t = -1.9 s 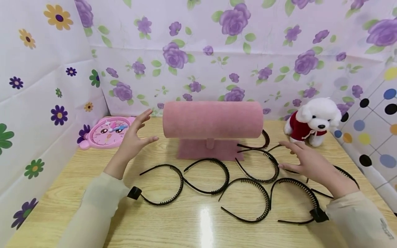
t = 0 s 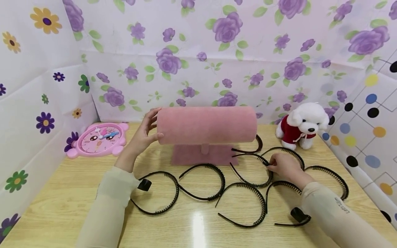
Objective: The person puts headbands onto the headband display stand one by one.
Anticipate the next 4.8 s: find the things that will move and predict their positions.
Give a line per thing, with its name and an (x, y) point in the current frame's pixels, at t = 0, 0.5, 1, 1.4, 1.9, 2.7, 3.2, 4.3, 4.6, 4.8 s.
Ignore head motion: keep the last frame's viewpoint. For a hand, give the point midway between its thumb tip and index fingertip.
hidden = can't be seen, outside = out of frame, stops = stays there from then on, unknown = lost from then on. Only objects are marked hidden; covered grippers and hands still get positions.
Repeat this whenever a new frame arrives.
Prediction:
black toothed headband: (254, 170) (254, 169) (256, 168) (259, 166) (266, 159) (271, 132) (265, 124) (255, 123) (251, 124) (250, 124)
right hand: (264, 166) (266, 162) (266, 157) (268, 154) (272, 146) (276, 119) (266, 111) (244, 110) stops

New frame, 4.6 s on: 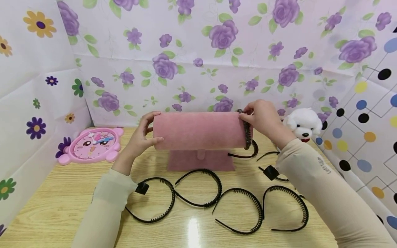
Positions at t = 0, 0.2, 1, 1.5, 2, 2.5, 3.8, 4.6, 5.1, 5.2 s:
black toothed headband: (247, 130) (246, 129) (245, 128) (241, 129) (232, 130) (224, 131) (205, 130) (201, 130) (190, 131) (188, 131)
right hand: (238, 116) (237, 116) (237, 128) (233, 127) (225, 128) (217, 128) (198, 124) (195, 121) (184, 122) (182, 123)

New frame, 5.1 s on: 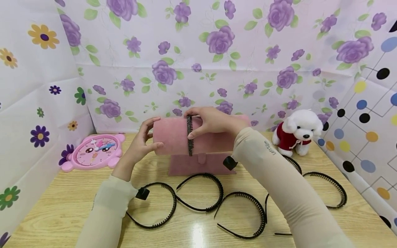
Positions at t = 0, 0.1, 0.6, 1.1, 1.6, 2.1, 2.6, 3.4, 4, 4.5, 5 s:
black toothed headband: (190, 135) (188, 135) (180, 135) (171, 136) stops
right hand: (184, 127) (182, 127) (174, 127) (166, 127) (163, 125) (174, 125) (198, 140) (235, 174) (249, 192) (249, 198) (248, 199)

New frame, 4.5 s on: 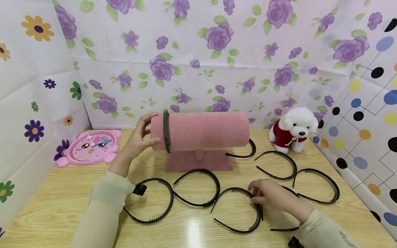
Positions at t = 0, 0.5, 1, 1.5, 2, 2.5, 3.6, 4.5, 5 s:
black toothed headband: (238, 209) (238, 210) (241, 208) (246, 197) (259, 180) (272, 158) (254, 125) (248, 128) (246, 128)
right hand: (245, 194) (245, 195) (247, 189) (252, 179) (262, 161) (266, 141) (245, 112) (239, 115) (238, 115)

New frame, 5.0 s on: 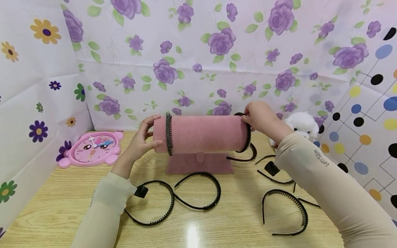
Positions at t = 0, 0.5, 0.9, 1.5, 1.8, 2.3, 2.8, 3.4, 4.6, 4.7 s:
black toothed headband: (247, 132) (245, 133) (245, 132) (244, 133) (243, 133) (238, 134) (231, 134) (224, 134) (206, 134) (205, 134)
right hand: (240, 118) (239, 117) (241, 120) (237, 129) (236, 129) (231, 127) (225, 127) (218, 126) (201, 124) (200, 124)

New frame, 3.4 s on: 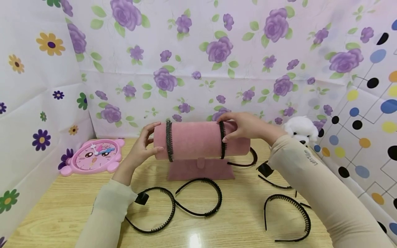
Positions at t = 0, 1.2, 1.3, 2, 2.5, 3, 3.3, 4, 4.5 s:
black toothed headband: (223, 139) (206, 140) (205, 140) (198, 140) (190, 140) (184, 140) (180, 141) (176, 140) (177, 140)
right hand: (217, 131) (200, 130) (199, 130) (192, 131) (185, 131) (180, 131) (176, 131) (172, 130) (175, 126)

